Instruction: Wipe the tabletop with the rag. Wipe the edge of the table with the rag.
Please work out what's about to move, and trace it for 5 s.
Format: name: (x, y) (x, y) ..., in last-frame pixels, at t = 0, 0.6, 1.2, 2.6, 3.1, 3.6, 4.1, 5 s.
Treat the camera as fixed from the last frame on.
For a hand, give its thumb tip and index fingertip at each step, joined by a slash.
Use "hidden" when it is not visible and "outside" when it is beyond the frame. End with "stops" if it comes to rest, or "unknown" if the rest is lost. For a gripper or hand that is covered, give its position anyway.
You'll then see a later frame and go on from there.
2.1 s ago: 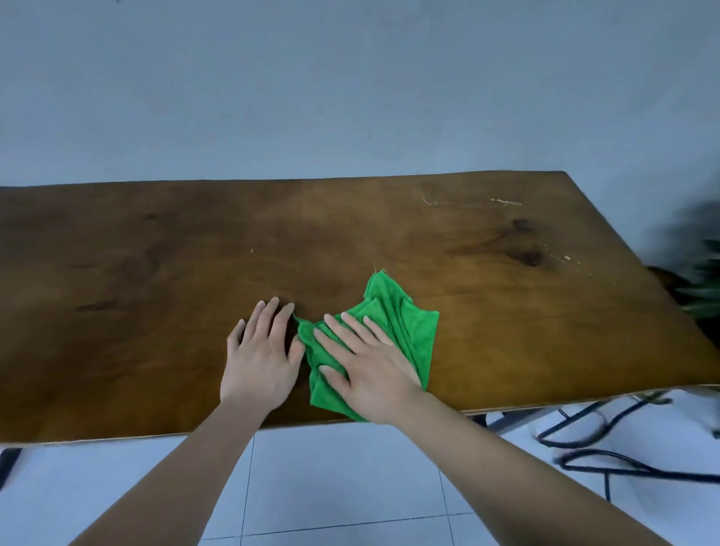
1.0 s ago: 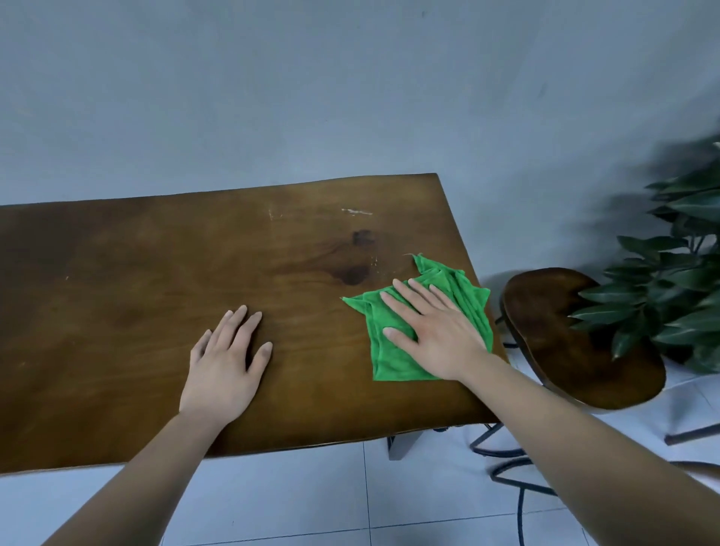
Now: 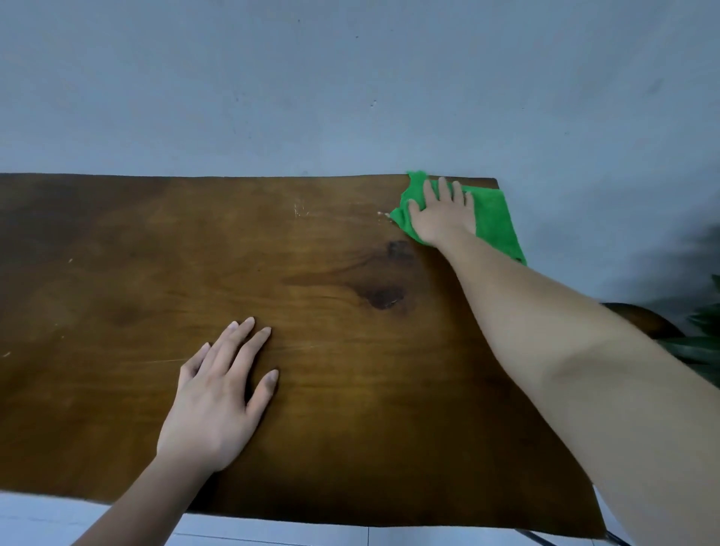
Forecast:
green rag: (461, 217) (376, 331) (375, 208) (409, 256) (423, 440) (496, 406) (494, 325) (468, 213)
left hand: (271, 366)/(265, 326) (272, 365)/(264, 323) (272, 363)/(263, 321) (277, 367)/(264, 322) (271, 367)/(262, 324) (327, 359)/(314, 316) (450, 294)/(437, 271) (470, 279)/(448, 255)
right hand: (412, 198)/(431, 180) (318, 376)/(296, 330) (317, 193)/(331, 175) (344, 249)/(358, 222) (369, 476)/(358, 410) (464, 397)/(470, 339) (499, 296)/(529, 260) (488, 196)/(487, 208)

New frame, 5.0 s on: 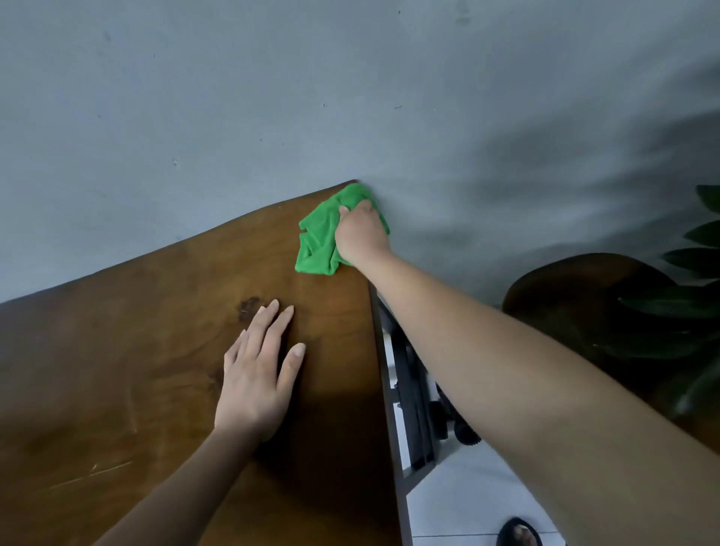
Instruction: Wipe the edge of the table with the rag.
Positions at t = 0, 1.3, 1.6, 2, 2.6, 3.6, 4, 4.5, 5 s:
green rag: (335, 230) (337, 220) (338, 215) (351, 327) (369, 477) outside outside outside outside
left hand: (296, 340)/(289, 306) (299, 340)/(289, 306) (300, 341)/(288, 305) (300, 344)/(289, 308) (303, 357)/(292, 319) outside/(346, 478) outside/(267, 544) outside/(143, 536) outside/(136, 536)
right hand: (346, 206)/(361, 212) (338, 213)/(352, 188) (341, 206)/(360, 185) (352, 326)/(373, 283) (363, 472)/(389, 406) outside/(397, 525) outside outside outside

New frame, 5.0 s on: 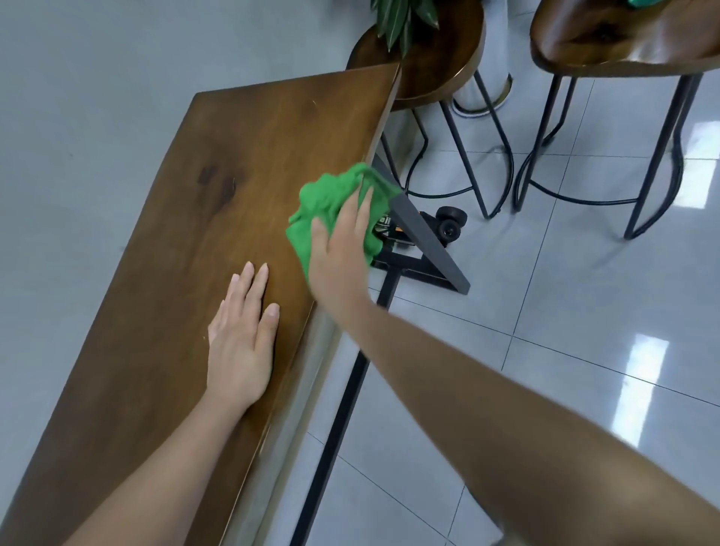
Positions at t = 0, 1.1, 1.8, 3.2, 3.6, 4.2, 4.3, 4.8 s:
green rag: (335, 214) (272, 427) (349, 169) outside (257, 426) outside outside (244, 435)
left hand: (267, 301)/(261, 266) (269, 302)/(262, 264) (269, 301)/(262, 264) outside outside outside outside outside
right hand: (320, 218)/(359, 183) (245, 443)/(282, 396) (335, 171)/(376, 142) outside (229, 441)/(286, 399) outside outside (214, 457)/(288, 406)

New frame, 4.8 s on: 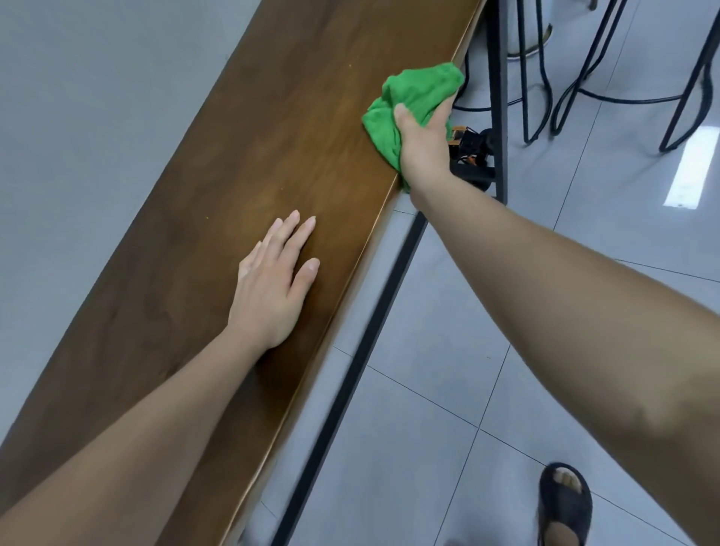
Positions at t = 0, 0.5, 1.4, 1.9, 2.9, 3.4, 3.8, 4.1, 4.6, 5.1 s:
green rag: (409, 110) (329, 304) (240, 463) (287, 370) (275, 389) (282, 386) outside outside outside outside
left hand: (310, 254)/(308, 218) (279, 344)/(275, 297) outside/(169, 493) outside/(169, 492) outside/(167, 494) outside/(167, 495) outside outside outside outside
right hand: (394, 106)/(449, 91) (302, 320)/(344, 282) (217, 477)/(286, 427) (265, 391)/(325, 355) (256, 402)/(322, 368) (259, 401)/(321, 365) outside outside outside outside

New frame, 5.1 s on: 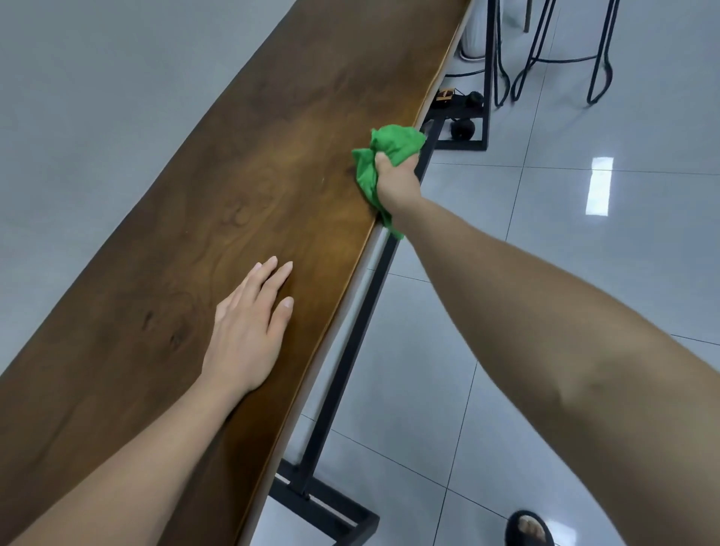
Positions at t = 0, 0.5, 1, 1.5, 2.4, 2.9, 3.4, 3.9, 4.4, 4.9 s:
green rag: (386, 163) (340, 276) (353, 237) (386, 170) outside (260, 434) (298, 365) outside (276, 392) outside
left hand: (286, 293)/(284, 263) (284, 293)/(285, 262) (285, 294)/(286, 263) (285, 290)/(285, 261) outside/(161, 505) outside/(135, 538) outside/(133, 539) outside/(135, 538) outside/(135, 536) outside
right hand: (380, 156)/(410, 151) (325, 281)/(348, 269) (343, 230)/(377, 219) (377, 169)/(403, 160) outside (244, 449)/(298, 397) (281, 379)/(330, 342) outside (262, 406)/(318, 364) outside

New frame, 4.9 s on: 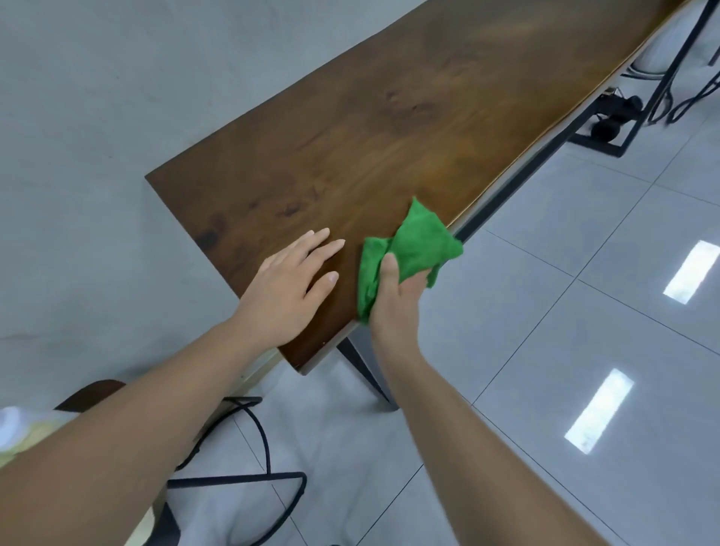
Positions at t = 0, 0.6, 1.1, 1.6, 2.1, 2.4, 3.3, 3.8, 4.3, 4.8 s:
green rag: (408, 253) (389, 273) (365, 287) (444, 220) (275, 229) (167, 259) (166, 191) (184, 197) (174, 187) (164, 189)
left hand: (332, 268)/(338, 239) (317, 268)/(329, 242) (316, 266)/(327, 243) (315, 272)/(314, 245) (259, 251)/(284, 251) (156, 267)/(196, 264) (167, 170)/(157, 175) (190, 194)/(170, 171) (175, 177)/(176, 196) (160, 177)/(169, 190)
right hand: (392, 254)/(428, 244) (381, 266)/(413, 250) (352, 292)/(390, 277) (442, 202)/(468, 175) (263, 189)/(257, 179) (133, 221)/(137, 218) (190, 153)/(187, 163) (210, 162)/(217, 158) (205, 162)/(220, 152) (200, 163)/(215, 151)

